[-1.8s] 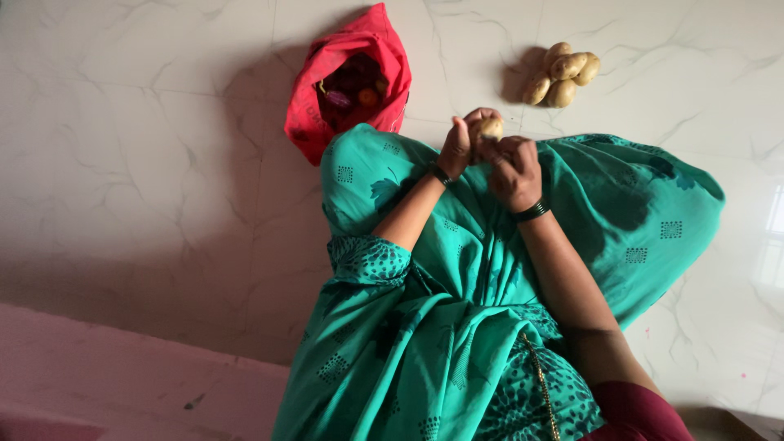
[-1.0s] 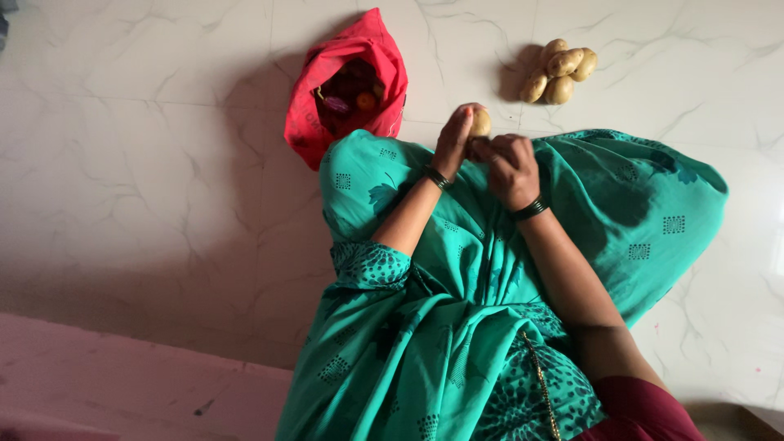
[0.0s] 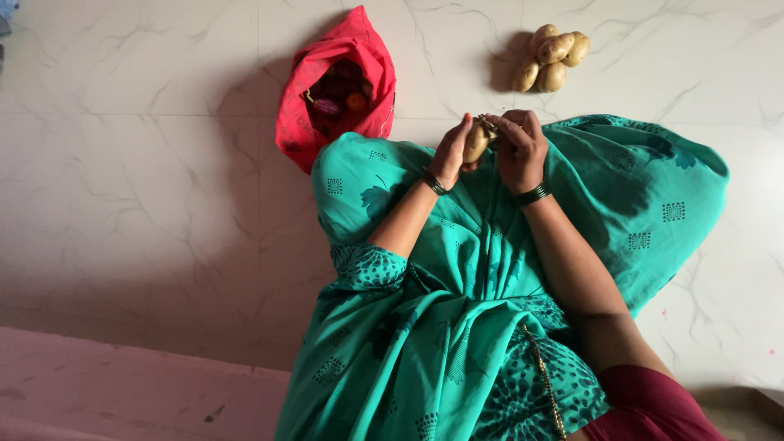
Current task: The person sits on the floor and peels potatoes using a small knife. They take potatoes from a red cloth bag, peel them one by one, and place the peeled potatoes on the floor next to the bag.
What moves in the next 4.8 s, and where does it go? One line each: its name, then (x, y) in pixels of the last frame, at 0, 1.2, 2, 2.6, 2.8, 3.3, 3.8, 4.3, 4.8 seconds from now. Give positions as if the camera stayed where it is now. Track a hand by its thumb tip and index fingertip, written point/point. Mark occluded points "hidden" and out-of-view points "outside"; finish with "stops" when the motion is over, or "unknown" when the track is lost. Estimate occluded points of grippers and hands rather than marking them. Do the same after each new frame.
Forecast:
light brown potato: (477, 141) (456, 127) (457, 127) (470, 143) (462, 128) (475, 140) (465, 130) (471, 134) (468, 145)
small dark green scraper: (490, 129) (458, 145) (460, 144) (461, 144) (461, 144) (489, 130) (464, 145) hidden hidden
left hand: (466, 116)/(483, 135) (438, 107)/(466, 113) (429, 108)/(458, 112) (459, 118)/(480, 123) (446, 115)/(463, 113) (465, 121)/(483, 123) (452, 118)/(468, 121) (458, 122)/(481, 122) (457, 125)/(479, 135)
right hand: (505, 132)/(491, 114) (470, 161)/(451, 144) (472, 163)/(451, 148) (494, 150)/(481, 129) (478, 163)/(456, 146) (504, 143)/(492, 120) (475, 158)/(459, 147) (490, 154)/(477, 129) (498, 145)/(483, 126)

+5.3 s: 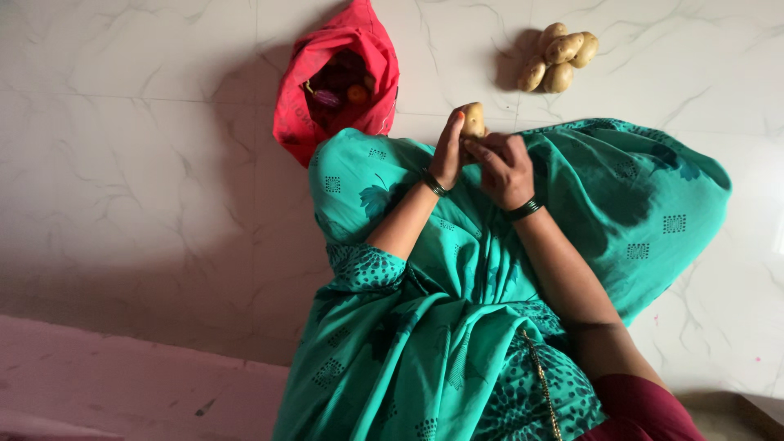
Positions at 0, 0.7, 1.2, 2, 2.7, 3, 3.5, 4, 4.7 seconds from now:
light brown potato: (473, 121) (478, 120) (477, 121) (480, 122) (469, 117) (483, 122) (471, 115) (483, 143) (474, 137)
small dark green scraper: hidden (480, 124) (485, 121) (498, 122) (492, 127) (518, 118) (497, 125) (498, 125) hidden
left hand: (456, 117)/(474, 111) (468, 131)/(477, 106) (469, 132)/(478, 108) (483, 129)/(478, 100) (486, 126)/(460, 105) (492, 139)/(474, 109) (482, 128)/(462, 103) (479, 124)/(495, 100) (464, 117)/(485, 119)
right hand: (485, 157)/(469, 140) (500, 147)/(483, 122) (500, 145)/(483, 119) (499, 134)/(500, 122) (497, 136)/(496, 126) (514, 124)/(514, 115) (499, 135)/(500, 124) (507, 138)/(500, 117) (497, 135)/(484, 122)

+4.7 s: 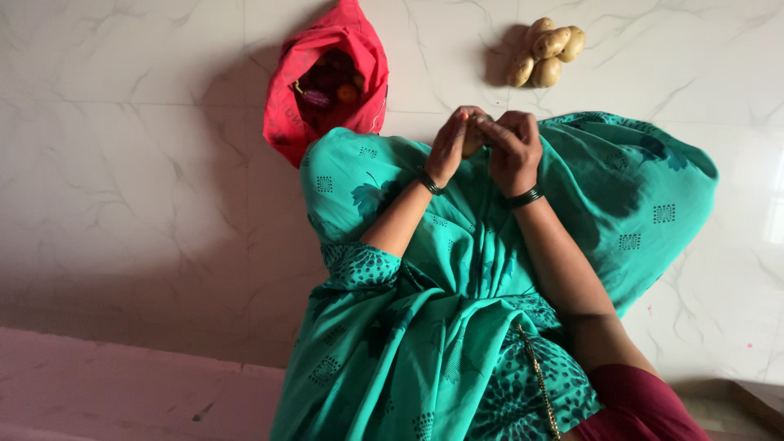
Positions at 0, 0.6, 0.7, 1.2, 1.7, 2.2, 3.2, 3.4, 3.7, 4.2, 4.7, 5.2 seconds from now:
light brown potato: (473, 135) (465, 118) (470, 125) (467, 122) (474, 131) (465, 119) (468, 123) (474, 134) (467, 124) (468, 132) (464, 128) (466, 119)
small dark green scraper: hidden hidden hidden hidden hidden (466, 136) (484, 127) (488, 125) (486, 125) (482, 124) (474, 131) (467, 138)
left hand: (463, 115)/(484, 117) (453, 108)/(468, 104) (458, 109)/(479, 111) (445, 104)/(477, 113) (453, 104)/(488, 119) (448, 98)/(478, 99) (453, 101)/(480, 110) (461, 105)/(488, 117) (445, 104)/(475, 107) (456, 106)/(480, 125) (443, 102)/(482, 115) (443, 102)/(473, 107)
right hand: (496, 133)/(482, 120) (480, 153)/(460, 138) (488, 145)/(470, 128) (477, 147)/(462, 129) (502, 138)/(487, 113) (480, 154)/(457, 138) (485, 148)/(466, 131) (503, 135)/(490, 111) (477, 148)/(460, 132) (499, 140)/(484, 110) (494, 144)/(473, 122) (479, 156)/(458, 138)

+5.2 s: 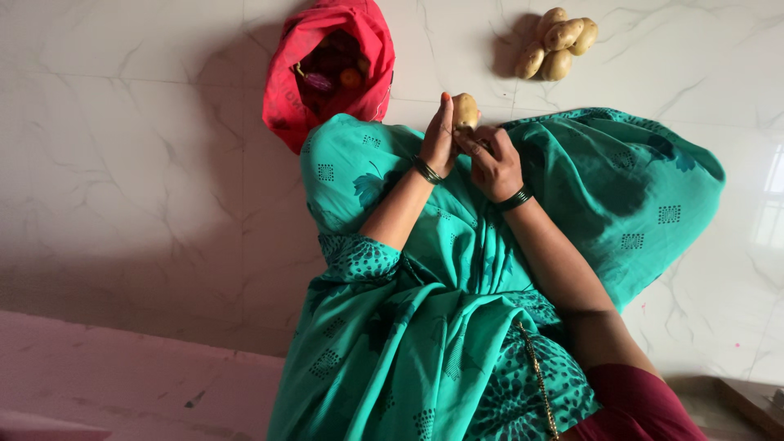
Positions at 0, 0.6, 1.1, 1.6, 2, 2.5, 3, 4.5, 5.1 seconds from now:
light brown potato: (464, 113) (477, 132) (467, 114) (476, 115) (448, 101) (514, 24) outside (504, 12) (504, 12)
small dark green scraper: (467, 132) (479, 123) (489, 117) (493, 123) (474, 121) (521, 99) (497, 104) (496, 94) (481, 98)
left hand: (442, 94)/(472, 101) (461, 108)/(486, 114) (456, 105)/(461, 92) (488, 124)/(479, 97) (453, 100)/(444, 84) (528, 46)/outside (522, 13)/outside (304, 59)/(289, 54) (341, 56)/(332, 62)
right hand: (478, 151)/(458, 132) (505, 134)/(487, 112) (484, 123)/(482, 119) (488, 127)/(479, 124) (479, 128)/(475, 130) (523, 104)/(518, 103) (500, 111)/(494, 110) (498, 98)/(494, 99) (483, 99)/(482, 100)

